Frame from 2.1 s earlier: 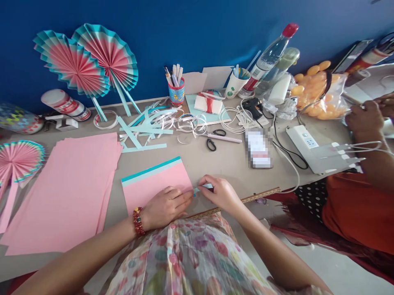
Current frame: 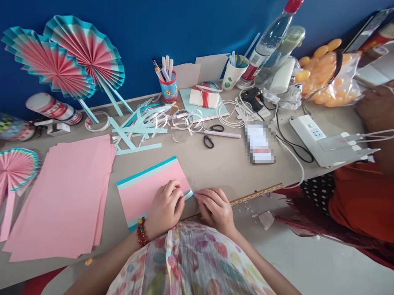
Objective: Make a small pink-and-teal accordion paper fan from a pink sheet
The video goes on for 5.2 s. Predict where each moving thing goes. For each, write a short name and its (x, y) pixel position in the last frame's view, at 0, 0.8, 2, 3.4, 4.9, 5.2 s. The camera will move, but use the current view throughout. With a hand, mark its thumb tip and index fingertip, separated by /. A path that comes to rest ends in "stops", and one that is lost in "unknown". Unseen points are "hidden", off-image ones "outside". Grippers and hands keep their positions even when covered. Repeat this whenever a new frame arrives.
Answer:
short light-blue paper strip: (188, 195) (188, 194) (186, 194) hidden (217, 172) (197, 133)
left hand: (181, 196)/(183, 199) (181, 194)/(181, 199) (180, 194)/(182, 198) (182, 193)/(187, 194) (188, 204)/(192, 189) (192, 209)/(196, 193)
right hand: (202, 202)/(194, 196) (199, 202)/(190, 195) (198, 199)/(189, 192) (189, 204)/(187, 182) (222, 174)/(223, 171) (199, 131)/(198, 129)

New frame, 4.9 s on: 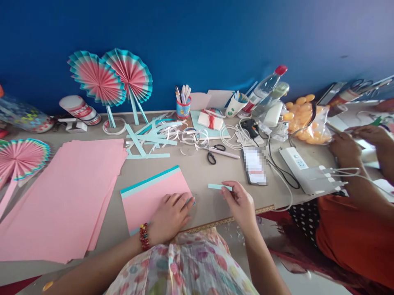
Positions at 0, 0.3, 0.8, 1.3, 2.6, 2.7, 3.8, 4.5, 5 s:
pink sheet with teal borders: (156, 199) (158, 200) (158, 201) (159, 201) (168, 189) (165, 185) (172, 178) (172, 179) (173, 182)
short light-blue paper strip: (219, 187) (206, 149) hidden hidden hidden hidden hidden hidden hidden
left hand: (189, 215)/(194, 200) (192, 221)/(198, 204) (131, 202)/(135, 187) (148, 210)/(145, 187) (152, 173)/(147, 177) (147, 172)/(144, 176) (153, 175)/(146, 179) stops
right hand: (224, 189)/(223, 187) (208, 148)/(207, 146) (190, 179)/(184, 170) (172, 196)/(168, 174) (191, 172)/(187, 159) (194, 171)/(191, 166) (197, 159)/(196, 160) stops

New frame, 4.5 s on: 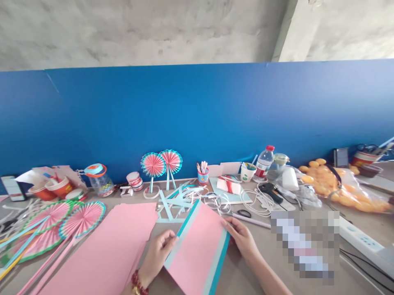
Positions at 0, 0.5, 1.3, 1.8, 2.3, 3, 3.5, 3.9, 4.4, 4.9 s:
pink sheet with teal borders: (198, 247) (199, 252) (199, 249) (199, 255) (198, 259) (187, 261) (191, 251) (191, 255) (191, 255) (191, 259)
left hand: (178, 237)/(172, 245) (179, 239)/(172, 248) (178, 240)/(174, 247) (178, 244)/(174, 248) (178, 240)/(176, 246) (180, 217)/(177, 220) (160, 287)/(173, 278) outside outside outside
right hand: (222, 221)/(221, 225) (222, 221)/(221, 224) (222, 222)/(220, 224) (222, 224)/(221, 226) (221, 225)/(220, 228) (209, 221)/(210, 224) (220, 294)/outside outside outside outside

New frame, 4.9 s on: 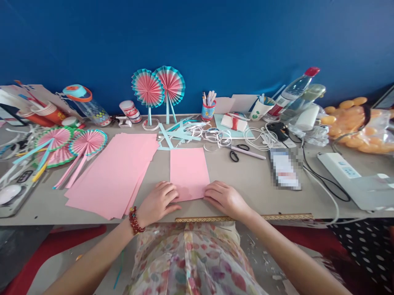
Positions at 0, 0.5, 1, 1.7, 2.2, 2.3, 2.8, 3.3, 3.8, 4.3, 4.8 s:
left hand: (183, 205)/(178, 200) (181, 194)/(178, 197) (173, 196)/(174, 199) (174, 192)/(173, 196) (172, 193)/(171, 196) (172, 193)/(171, 196) (171, 194)/(170, 196) (168, 193)/(172, 193) (169, 194)/(171, 195) (168, 210)/(175, 199) (167, 210)/(175, 199)
right hand: (207, 197)/(205, 198) (207, 200)/(206, 199) (208, 195)/(206, 196) (193, 197)/(196, 196) (181, 194)/(185, 193) stops

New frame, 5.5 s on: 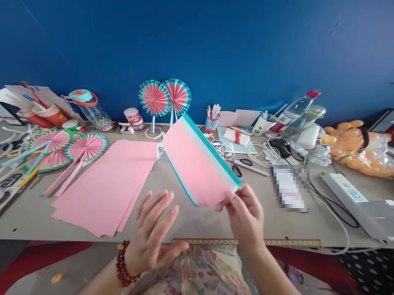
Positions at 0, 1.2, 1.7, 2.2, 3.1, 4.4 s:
pink sheet with teal borders: (199, 164) (188, 189) (188, 186) stops
left hand: (182, 236)/(178, 208) (171, 218)/(173, 222) (170, 214)/(170, 218) (170, 212)/(169, 215) stops
right hand: (228, 191)/(232, 196) (215, 218)/(209, 218) (207, 213)/(206, 214) (209, 210)/(210, 213) stops

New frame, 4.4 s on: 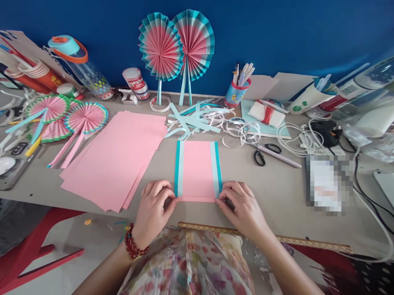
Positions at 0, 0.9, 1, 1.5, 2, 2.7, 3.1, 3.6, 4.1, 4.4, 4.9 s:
left hand: (176, 196)/(174, 199) (174, 196)/(174, 192) (173, 196)/(174, 192) (175, 196)/(174, 193) (175, 196)/(174, 193) (174, 196)/(174, 193) (174, 196)/(175, 192) (175, 196)/(175, 191) (180, 215)/(187, 199) (189, 226)/(192, 201) (193, 228)/(195, 200)
right hand: (221, 198)/(222, 201) (221, 198)/(223, 201) (221, 198)/(222, 201) (221, 198)/(223, 201) (221, 198)/(223, 202) (225, 197)/(220, 198) (228, 204)/(213, 197) (188, 217)/(183, 201) (189, 213)/(184, 202) (204, 213)/(196, 200) (213, 214)/(204, 200)

